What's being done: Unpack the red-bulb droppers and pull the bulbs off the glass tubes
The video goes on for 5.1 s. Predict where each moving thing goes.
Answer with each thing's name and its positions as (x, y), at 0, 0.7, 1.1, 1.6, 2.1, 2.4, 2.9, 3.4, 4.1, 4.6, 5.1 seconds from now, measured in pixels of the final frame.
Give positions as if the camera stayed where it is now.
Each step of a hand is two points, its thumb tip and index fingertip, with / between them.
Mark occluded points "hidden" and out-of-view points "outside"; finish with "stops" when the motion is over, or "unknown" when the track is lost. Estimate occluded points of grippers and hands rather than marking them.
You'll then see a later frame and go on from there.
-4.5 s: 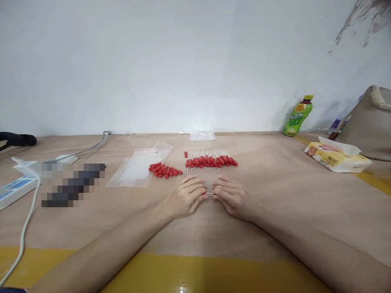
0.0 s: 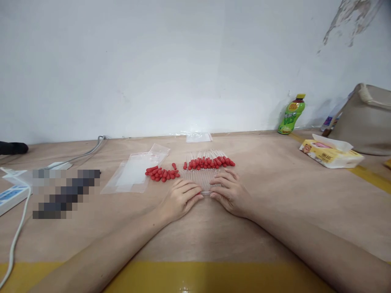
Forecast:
red rubber bulb: (201, 193) (200, 198) (198, 200) (146, 159) hidden hidden hidden hidden hidden hidden hidden
clear glass tube: (211, 193) (212, 198) (210, 199) (233, 171) (226, 183) hidden hidden hidden hidden hidden hidden
red rubber bulb: (185, 166) (185, 166) (185, 166) (185, 166) (185, 166) (185, 166) (188, 175) (191, 184) (201, 195) (203, 198) (202, 198)
clear glass tube: (186, 157) (186, 157) (186, 157) (186, 157) (186, 157) (186, 157) (184, 151) (208, 181) (211, 194) (212, 197) (211, 199)
left hand: (202, 197)/(205, 190) (201, 201)/(204, 198) (197, 199)/(200, 197) (146, 159)/(145, 156) (147, 158)/(147, 159) (179, 163)/(176, 165) (183, 157)/(179, 161) (190, 185)/(191, 182) (203, 199)/(204, 192) (205, 200)/(208, 195) (202, 200)/(205, 198)
right hand: (212, 195)/(210, 192) (214, 199)/(210, 200) (221, 199)/(213, 197) (235, 175)/(232, 170) (228, 180)/(225, 179) (226, 180)/(224, 180) (229, 177)/(223, 176) (229, 176)/(225, 165) (212, 195)/(209, 194) (211, 199)/(210, 200) (215, 200)/(211, 199)

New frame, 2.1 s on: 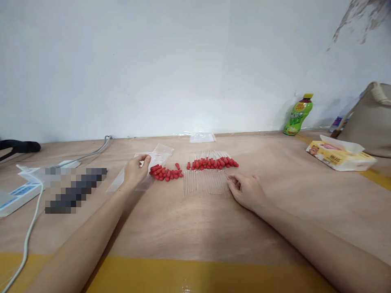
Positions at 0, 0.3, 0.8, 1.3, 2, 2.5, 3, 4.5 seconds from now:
red rubber bulb: (189, 166) (189, 166) (191, 174) (194, 184) (204, 195) (206, 198) (205, 198) hidden
clear glass tube: (189, 157) (189, 157) (188, 151) (211, 182) (214, 195) (215, 197) (214, 199) hidden
left hand: (151, 157)/(151, 158) (182, 163)/(179, 164) (187, 157)/(182, 161) (194, 185)/(195, 182) (206, 199)/(207, 192) (208, 200)/(211, 195) (205, 200)/(208, 198) (177, 178)/(174, 172)
right hand: (232, 181)/(228, 179) (230, 181)/(227, 180) (232, 178)/(226, 176) (232, 177)/(229, 166) (215, 195)/(212, 194) (214, 199)/(213, 200) (218, 200)/(214, 200) (218, 192)/(219, 176)

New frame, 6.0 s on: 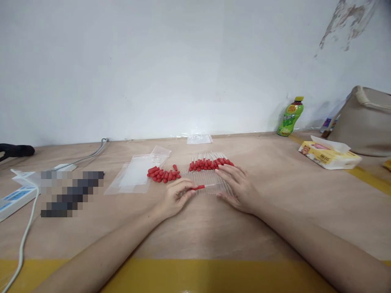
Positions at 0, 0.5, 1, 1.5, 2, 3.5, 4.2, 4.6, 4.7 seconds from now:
red rubber bulb: (199, 187) (204, 193) (204, 196) (202, 199) (172, 168) hidden hidden hidden hidden
clear glass tube: (214, 185) (212, 192) (211, 196) (211, 199) (223, 177) hidden hidden hidden hidden
red rubber bulb: hidden hidden hidden hidden hidden (191, 167) (194, 163) (198, 189) (200, 190)
left hand: (193, 191)/(197, 187) (205, 202)/(209, 189) (203, 199)/(207, 196) (202, 200)/(205, 200) (172, 176)/(177, 171) (192, 178)/(191, 176) (199, 161)/(194, 163) (194, 190)/(193, 189) (195, 192)/(194, 191)
right hand: (219, 192)/(217, 172) (213, 194)/(212, 194) (214, 199)/(210, 201) (216, 202)/(211, 200) (227, 180)/(223, 177) (222, 201)/(219, 170) (215, 189)/(218, 166) (217, 194)/(214, 176) (216, 195)/(212, 184)

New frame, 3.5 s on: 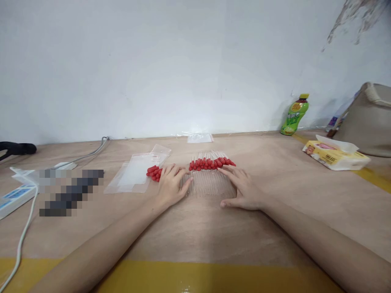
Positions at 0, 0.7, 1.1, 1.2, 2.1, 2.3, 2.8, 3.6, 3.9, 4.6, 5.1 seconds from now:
red rubber bulb: (191, 167) (194, 162) (197, 190) (199, 190) (201, 197) (201, 198) (197, 199) (160, 164) (159, 172) hidden hidden
clear glass tube: hidden hidden (215, 189) (215, 191) (211, 197) (212, 198) (212, 198) (234, 179) (231, 183) hidden hidden
left hand: (191, 178)/(190, 176) (199, 160)/(194, 162) (193, 191)/(192, 189) (194, 192)/(193, 191) (203, 198)/(205, 196) (203, 199)/(204, 198) (196, 198)/(197, 198) (161, 167)/(159, 162) (165, 169)/(163, 170) (196, 162)/(189, 165) (186, 166)/(182, 168)
right hand: (222, 202)/(219, 169) (215, 190)/(218, 166) (216, 194)/(214, 176) (216, 196)/(211, 185) (213, 198)/(212, 200) (214, 199)/(213, 202) (223, 198)/(215, 197) (236, 180)/(233, 177) (233, 179)/(230, 179) (233, 175)/(232, 176) (232, 174)/(232, 169)

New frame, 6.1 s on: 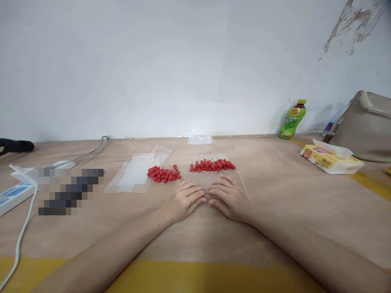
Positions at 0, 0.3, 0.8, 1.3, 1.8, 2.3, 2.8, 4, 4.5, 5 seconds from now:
red rubber bulb: (204, 196) (203, 198) (200, 201) (181, 178) (159, 163) (159, 163) (152, 169) hidden hidden hidden
clear glass tube: (213, 196) (212, 198) (212, 202) (258, 172) (233, 172) (234, 178) hidden hidden hidden hidden
clear glass tube: (243, 185) (252, 184) (252, 184) (263, 188) (237, 183) (236, 185) (234, 186) hidden hidden hidden
red rubber bulb: (191, 168) (191, 168) (191, 168) (191, 168) (191, 168) (191, 168) (191, 168) (191, 169) (194, 180) (200, 194)
clear glass tube: hidden hidden hidden hidden hidden hidden hidden hidden (207, 178) (212, 195)
left hand: (204, 200)/(207, 194) (204, 202)/(206, 199) (203, 205)/(204, 202) (180, 181)/(185, 177) (161, 167)/(163, 161) (159, 166)/(157, 160) (160, 167)/(158, 167) (191, 166)/(186, 168) (194, 179)/(192, 180) (201, 197)/(203, 192)
right hand: (212, 200)/(209, 197) (213, 201)/(210, 202) (218, 204)/(211, 202) (259, 171)/(262, 175) (236, 175)/(235, 176) (236, 177)/(235, 179) (232, 177)/(230, 179) (234, 175)/(232, 174) (229, 183)/(229, 165) (213, 198)/(210, 195)

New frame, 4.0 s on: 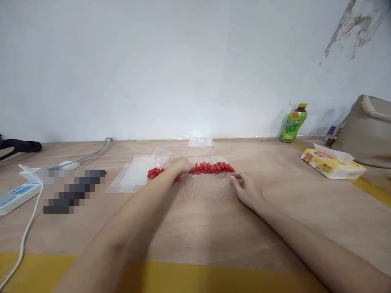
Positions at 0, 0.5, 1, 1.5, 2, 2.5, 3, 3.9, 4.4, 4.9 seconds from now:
red rubber bulb: (190, 171) (192, 182) (198, 197) (201, 206) (199, 210) (194, 207) (152, 161) (153, 162) hidden hidden
clear glass tube: hidden (205, 180) (210, 197) (210, 207) (209, 209) (210, 206) (229, 176) (228, 189) hidden hidden
red-bulb glass dropper: hidden hidden hidden hidden hidden hidden hidden (195, 167) (195, 166) (198, 175)
left hand: (190, 168)/(186, 170) (193, 182)/(191, 182) (199, 200)/(201, 195) (202, 208)/(206, 205) (200, 210)/(201, 213) (193, 206)/(193, 211) (153, 164)/(157, 155) (161, 158)/(161, 158) (197, 163)/(192, 168) unknown
right hand: (233, 178)/(231, 177) (227, 186)/(227, 168) (211, 200)/(208, 198) (210, 204)/(207, 206) (210, 209)/(210, 209) (219, 204)/(216, 204) (230, 180)/(225, 175) (219, 192)/(218, 183) (226, 180)/(224, 175) (225, 180)/(223, 175)

